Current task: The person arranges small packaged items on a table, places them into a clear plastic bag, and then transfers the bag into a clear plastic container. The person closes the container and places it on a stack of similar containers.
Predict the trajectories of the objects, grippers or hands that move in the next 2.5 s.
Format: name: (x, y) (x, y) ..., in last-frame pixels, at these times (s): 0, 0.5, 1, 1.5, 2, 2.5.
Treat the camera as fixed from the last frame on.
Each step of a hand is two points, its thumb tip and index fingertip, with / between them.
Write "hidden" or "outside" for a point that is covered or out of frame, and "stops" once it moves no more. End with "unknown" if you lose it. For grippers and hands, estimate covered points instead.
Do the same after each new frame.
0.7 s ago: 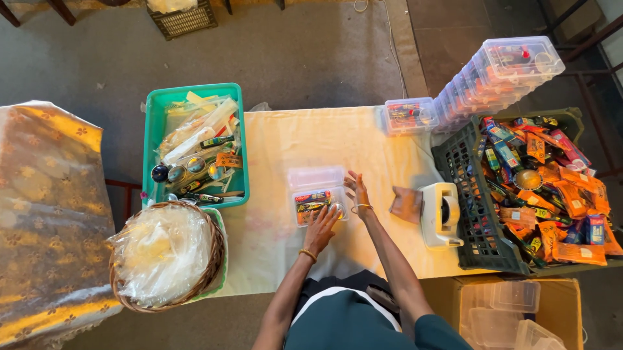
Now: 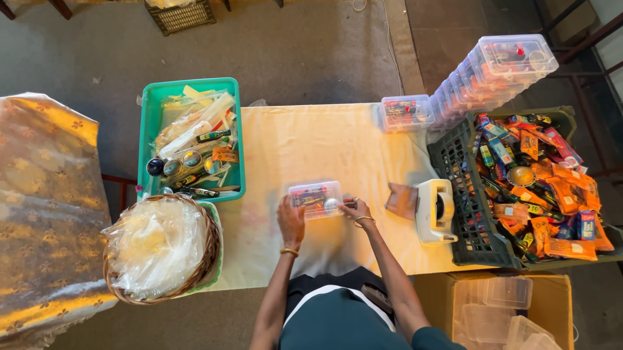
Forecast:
clear plastic container with small packets: (315, 200) (318, 199) (321, 194) (394, 125) (431, 84) (430, 91)
left hand: (304, 206)/(288, 194) (301, 210)/(291, 206) (310, 216)/(305, 211) (308, 220)/(310, 218) stops
right hand: (339, 204)/(344, 200) (341, 206)/(347, 209) (328, 205)/(328, 205) (387, 126)/(388, 133) (440, 133)/(410, 125) (434, 149)/(418, 136)

